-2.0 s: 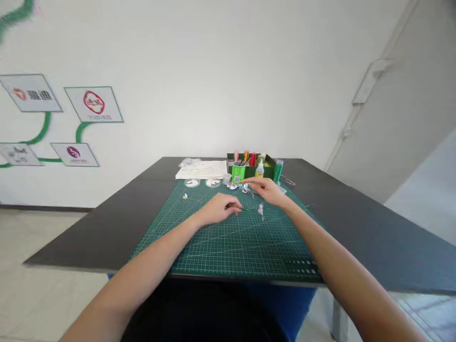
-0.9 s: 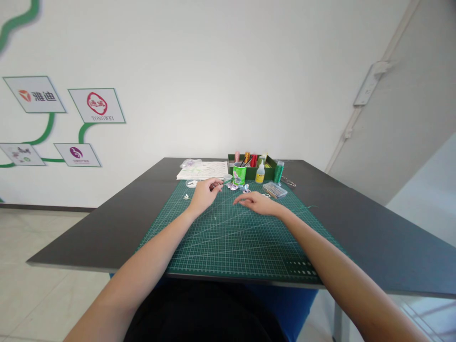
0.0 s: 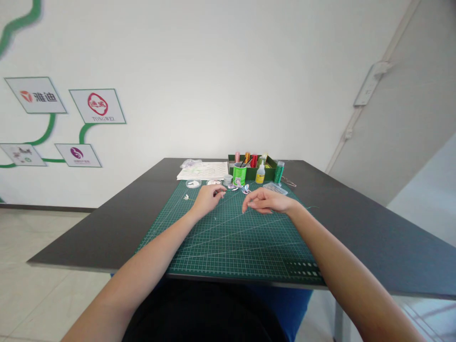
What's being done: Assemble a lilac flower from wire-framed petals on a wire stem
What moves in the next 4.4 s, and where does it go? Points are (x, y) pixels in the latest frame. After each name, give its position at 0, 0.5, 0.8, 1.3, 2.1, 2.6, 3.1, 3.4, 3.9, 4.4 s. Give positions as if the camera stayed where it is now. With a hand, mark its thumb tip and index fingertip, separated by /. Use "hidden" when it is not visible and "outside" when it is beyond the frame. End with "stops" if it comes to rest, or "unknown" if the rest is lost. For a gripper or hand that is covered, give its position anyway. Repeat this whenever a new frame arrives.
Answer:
lilac flower on green wire stem: (234, 187) (244, 201) (247, 204) (250, 208) (245, 189) (235, 181) (226, 174) (221, 171) (219, 169) (232, 179)
left hand: (224, 193)/(227, 192) (230, 201)/(235, 202) (234, 205)/(238, 206) (238, 207)/(242, 208) (235, 196)/(237, 189) (227, 188)/(230, 184) (223, 184)/(223, 179) (219, 181)/(219, 177) (216, 180)/(216, 176) (228, 187)/(229, 183)
right hand: (249, 206)/(244, 213) (255, 194)/(243, 194) (256, 192)/(243, 189) (252, 187)/(241, 183) (246, 194)/(238, 192) (244, 198)/(236, 196) (260, 184)/(253, 184) (269, 185)/(266, 186) (297, 185)/(295, 184) (248, 184)/(245, 181)

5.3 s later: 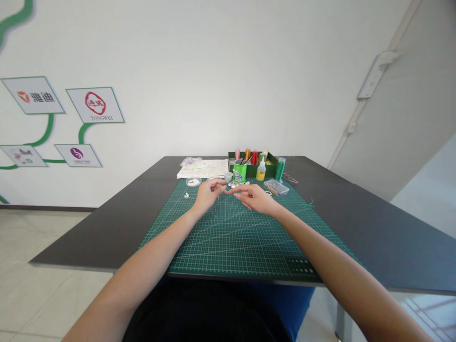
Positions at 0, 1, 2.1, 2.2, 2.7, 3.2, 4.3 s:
lilac flower on green wire stem: (230, 180) (250, 210) (239, 184) (236, 183) (229, 179) (228, 179) (244, 204)
left hand: (227, 187)/(227, 184) (237, 211)/(240, 210) (230, 189)/(231, 186) (228, 187)/(231, 183) (224, 185)/(225, 182) (221, 185)/(223, 183) (232, 204)/(235, 206)
right hand: (233, 196)/(227, 196) (251, 183)/(242, 181) (243, 199)/(237, 198) (243, 201)/(236, 202) (243, 209)/(234, 210) (247, 213)/(237, 216) (255, 195)/(239, 187)

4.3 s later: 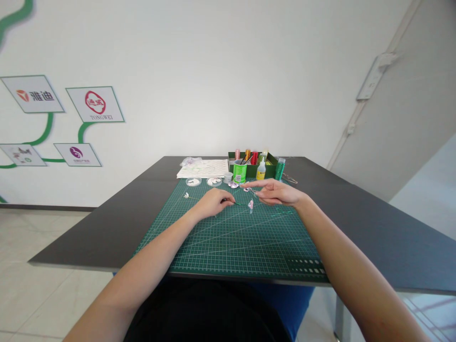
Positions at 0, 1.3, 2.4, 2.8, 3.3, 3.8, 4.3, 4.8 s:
lilac flower on green wire stem: (245, 203) (243, 186) (222, 168) (217, 165) (211, 163) (223, 168) (237, 176) (235, 175)
left hand: (233, 204)/(236, 206) (233, 194)/(237, 189) (218, 179)/(218, 175) (214, 177)/(214, 172) (210, 175)/(210, 170) (219, 178)/(219, 174) (231, 186)/(232, 182) (229, 184)/(231, 180)
right hand: (257, 195)/(240, 186) (247, 200)/(238, 194) (259, 179)/(255, 181) (270, 176)/(269, 178) (295, 175)/(293, 175) (287, 168)/(287, 160) (232, 195)/(229, 181) (235, 188)/(228, 183)

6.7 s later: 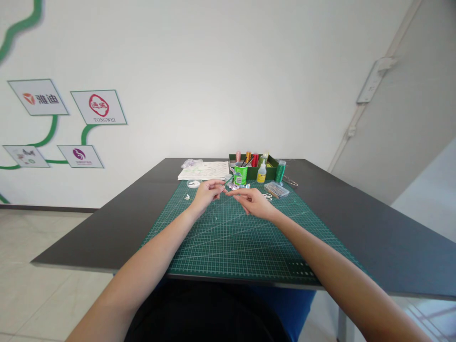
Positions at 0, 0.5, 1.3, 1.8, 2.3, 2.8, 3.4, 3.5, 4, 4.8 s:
lilac flower on green wire stem: (231, 179) (233, 184) (245, 207) (249, 212) (248, 197) (237, 183) (232, 182) (232, 182) (235, 186) (244, 202)
left hand: (225, 189)/(226, 184) (226, 192)/(227, 189) (233, 210)/(236, 209) (237, 214)/(239, 214) (237, 204)/(237, 202) (229, 191)/(229, 188) (225, 189)/(226, 186) (226, 189)/(226, 186) (227, 193)/(229, 191) (231, 205)/(236, 205)
right hand: (234, 197)/(226, 196) (236, 197)/(228, 198) (248, 187)/(238, 184) (249, 186)/(241, 182) (247, 194)/(240, 191) (244, 205)/(238, 207) (246, 210)/(240, 214) (248, 209)/(242, 214) (249, 207)/(241, 210) (256, 194)/(241, 188)

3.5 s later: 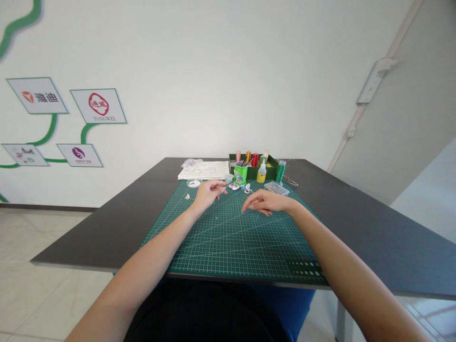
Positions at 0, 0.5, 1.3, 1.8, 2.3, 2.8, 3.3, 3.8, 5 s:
lilac flower on green wire stem: (233, 181) (236, 186) (245, 202) (250, 210) (251, 207) (250, 204) (242, 186) (222, 168) (235, 175)
left hand: (227, 188)/(227, 185) (228, 192)/(230, 190) (232, 204)/(236, 204) (236, 211)/(241, 211) (240, 209)/(242, 202) (237, 207)/(242, 205) (231, 196)/(234, 192) (218, 182)/(219, 177) (229, 187)/(231, 181)
right hand: (249, 208)/(243, 214) (250, 206)/(242, 210) (257, 194)/(242, 187) (256, 188)/(244, 178) (253, 190)/(243, 183) (252, 195)/(242, 188) (263, 184)/(257, 184) (274, 178)/(271, 178) (233, 196)/(228, 183)

